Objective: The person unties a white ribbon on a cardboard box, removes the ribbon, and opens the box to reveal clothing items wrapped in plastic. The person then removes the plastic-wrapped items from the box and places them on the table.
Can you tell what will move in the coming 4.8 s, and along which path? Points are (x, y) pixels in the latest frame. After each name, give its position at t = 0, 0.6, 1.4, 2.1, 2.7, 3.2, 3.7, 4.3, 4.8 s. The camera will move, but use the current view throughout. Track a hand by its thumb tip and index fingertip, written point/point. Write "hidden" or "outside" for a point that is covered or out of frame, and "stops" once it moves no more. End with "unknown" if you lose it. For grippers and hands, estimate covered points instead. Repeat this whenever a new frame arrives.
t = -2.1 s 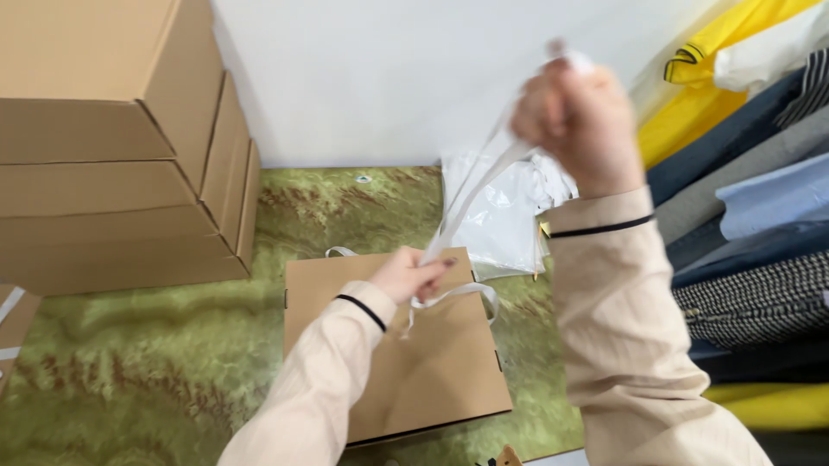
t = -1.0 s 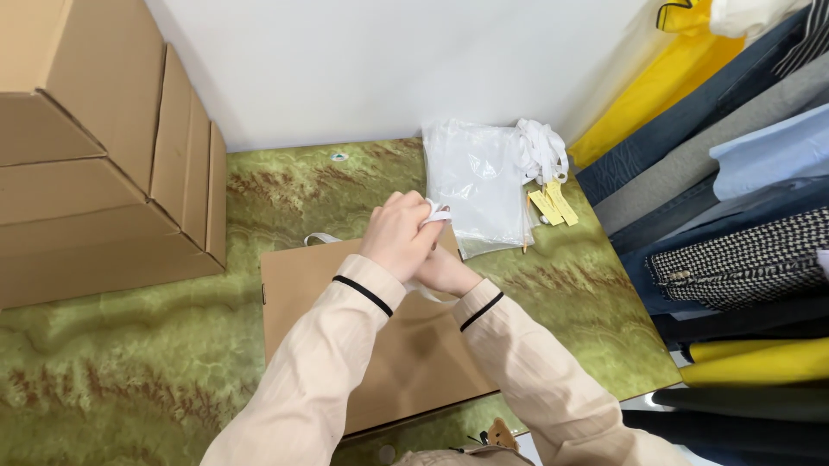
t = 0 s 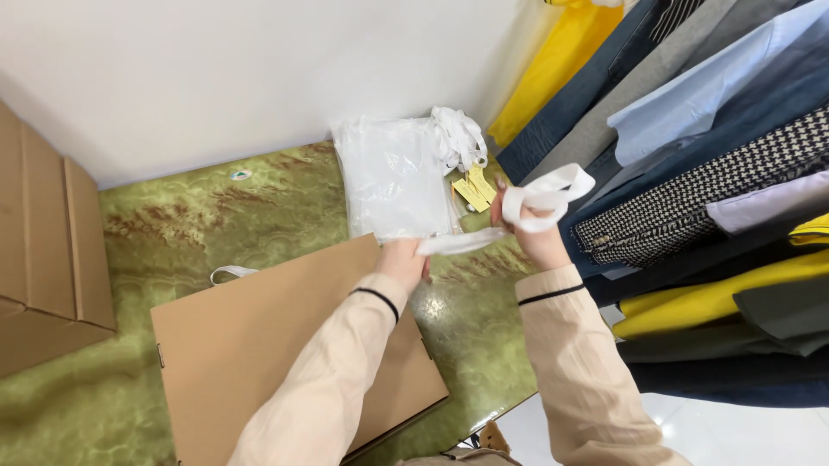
white ribbon: (541, 201) (493, 215) (543, 216) (594, 164) (483, 236) (516, 196) (526, 206) (459, 267) (512, 223)
left hand: (431, 247)/(430, 277) (455, 236)/(442, 197) (456, 204)/(450, 226) (430, 263)/(427, 265) (505, 173)/(502, 197) (472, 286)/(463, 252) (424, 277)/(423, 289) (443, 264)/(441, 256) (426, 260)/(425, 252)
right hand: (492, 188)/(482, 221) (441, 223)/(454, 250) (488, 235)/(494, 186) (590, 142)/(569, 122) (509, 188)/(500, 187) (478, 174)/(458, 202) (488, 199)/(491, 224) (434, 286)/(432, 252) (486, 227)/(492, 217)

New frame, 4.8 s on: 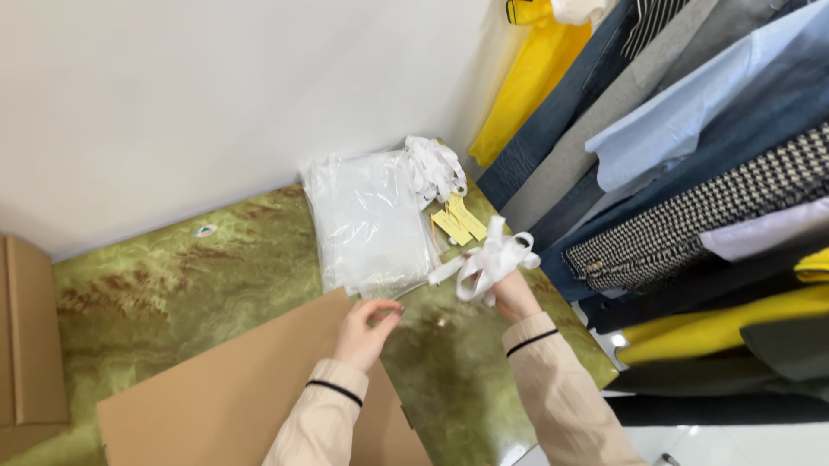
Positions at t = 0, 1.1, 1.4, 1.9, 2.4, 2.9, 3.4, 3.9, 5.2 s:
white ribbon: (495, 259) (424, 155) (416, 156) (420, 153) (428, 163) stops
flat brown cardboard box: (266, 408) (266, 408) (266, 408) (266, 408) (266, 408) (287, 431) (311, 387) (322, 364) (249, 425)
left hand: (399, 316)/(398, 307) (361, 307)/(367, 304) (361, 308)/(367, 305) (339, 317)/(344, 312) (262, 373)/(264, 366) outside outside outside outside
right hand: (463, 272)/(470, 259) (433, 166)/(438, 155) (428, 170)/(425, 145) (418, 171)/(421, 150) (445, 162)/(441, 156) (402, 365)/(402, 348) (380, 431)/(394, 402) (371, 458)/(385, 399) (305, 384)/(327, 360)

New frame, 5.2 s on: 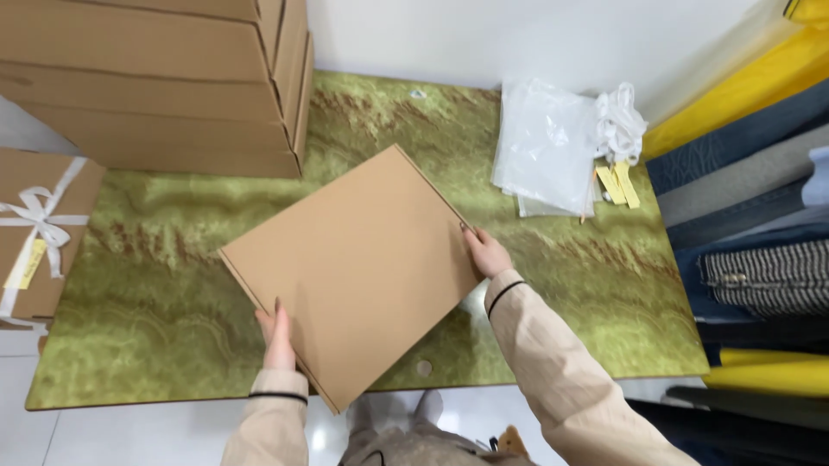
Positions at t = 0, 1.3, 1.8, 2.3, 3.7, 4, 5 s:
flat brown cardboard box: (352, 272) (413, 224) (413, 224) (412, 236) (426, 143) (425, 96) (412, 106)
light blue garment in plastic bag: hidden hidden hidden hidden (432, 236) (432, 236) (411, 185)
left hand: (277, 302)/(256, 315) (336, 280)/(312, 289) (330, 283)/(314, 288) (338, 294)/(310, 322) (330, 16)/(322, 29) outside (375, 177)/(345, 182)
right hand: (461, 235)/(473, 233) (510, 278)/(519, 278) (512, 279)/(522, 278) (515, 297)/(526, 294) (551, 88)/(542, 102) (540, 36)/(534, 47) (450, 174)/(477, 167)

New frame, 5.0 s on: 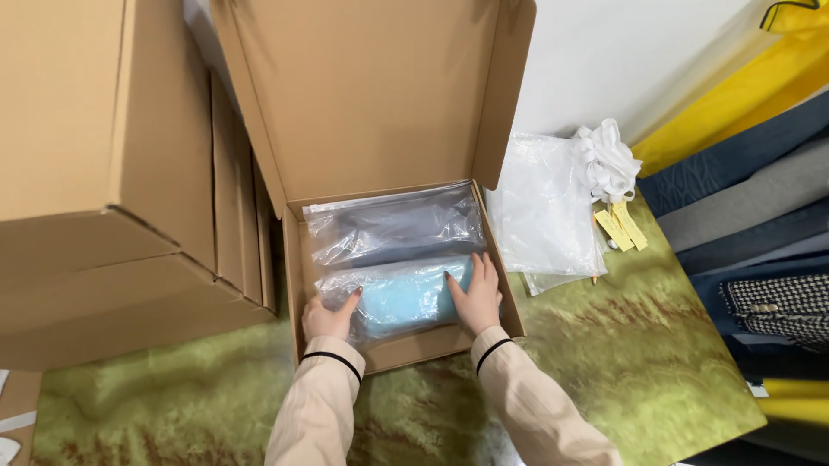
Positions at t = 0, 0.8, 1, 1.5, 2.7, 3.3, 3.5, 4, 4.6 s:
light blue garment in plastic bag: (404, 298) (414, 313) (415, 317) (175, 422) (161, 422) stops
dark gray garment in plastic bag: (398, 228) (398, 228) (398, 228) (398, 228) (396, 234) (410, 257) (419, 288) outside outside
left hand: (361, 293)/(327, 298) (357, 313)/(341, 320) (346, 322)/(329, 328) (73, 421)/(53, 441) (369, 254)/(318, 253) (371, 270)/(350, 272) (374, 295)/(359, 290) outside outside
right hand: (446, 275)/(473, 256) (458, 293)/(470, 292) (463, 294)/(477, 292) (235, 397)/(265, 359) (455, 243)/(483, 219) (447, 248)/(461, 244) (463, 276)/(473, 263) (387, 443)/(397, 414) outside

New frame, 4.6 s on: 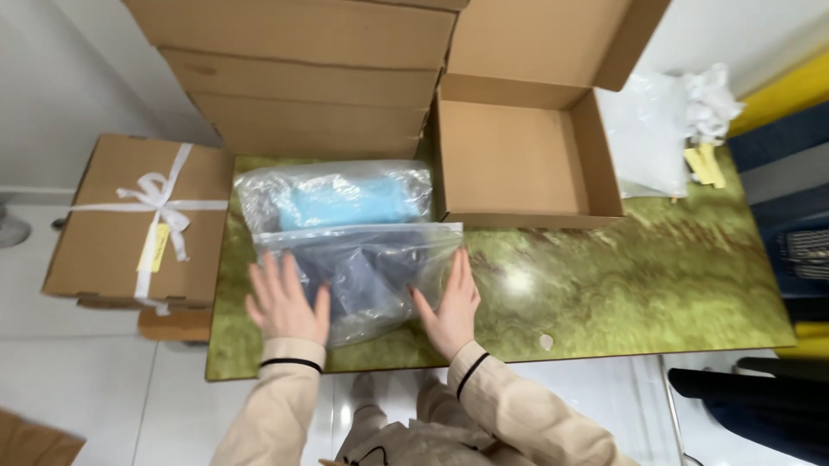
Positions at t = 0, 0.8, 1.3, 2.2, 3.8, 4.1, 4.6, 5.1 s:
flat brown cardboard box: (518, 110) (518, 110) (522, 87) (534, 153) (582, 127) (558, 130) (569, 121) (568, 126)
dark gray garment in plastic bag: (363, 277) hidden hidden (516, 191) stops
left hand: (324, 288)/(288, 256) (516, 96)/(512, 64) outside (493, 113)/(482, 120) (561, 33)/(509, 36) (504, 50)/(477, 60) (514, 33)/(492, 72) (515, 34)/(492, 80)
right hand: (411, 290)/(457, 248) (636, 135)/(639, 121) outside (668, 121)/(668, 111) (735, 109)/(739, 81) (754, 83)/(736, 105) (793, 62)/(805, 93) (796, 67)/(803, 107)

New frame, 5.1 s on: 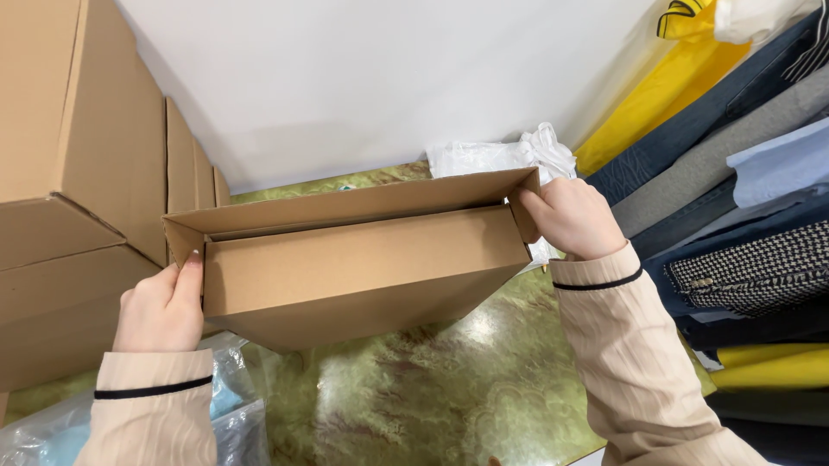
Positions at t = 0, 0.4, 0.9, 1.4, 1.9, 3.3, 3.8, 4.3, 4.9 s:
flat brown cardboard box: (363, 272) (374, 279) (373, 270) (371, 274) (361, 291) (398, 294) (206, 82) outside outside
left hand: (191, 257)/(194, 303) (215, 301)/(205, 295) (303, 233)/(290, 211) (267, 263)/(233, 236) (275, 356)/(240, 334) (324, 331)/(294, 298) outside outside outside
right hand: (525, 193)/(550, 228) (529, 207)/(514, 176) (437, 211)/(436, 220) (459, 214)/(484, 190) (480, 308)/(501, 264) (508, 300)/(522, 253) (497, 174)/(517, 101) outside (157, 336)/(194, 280)

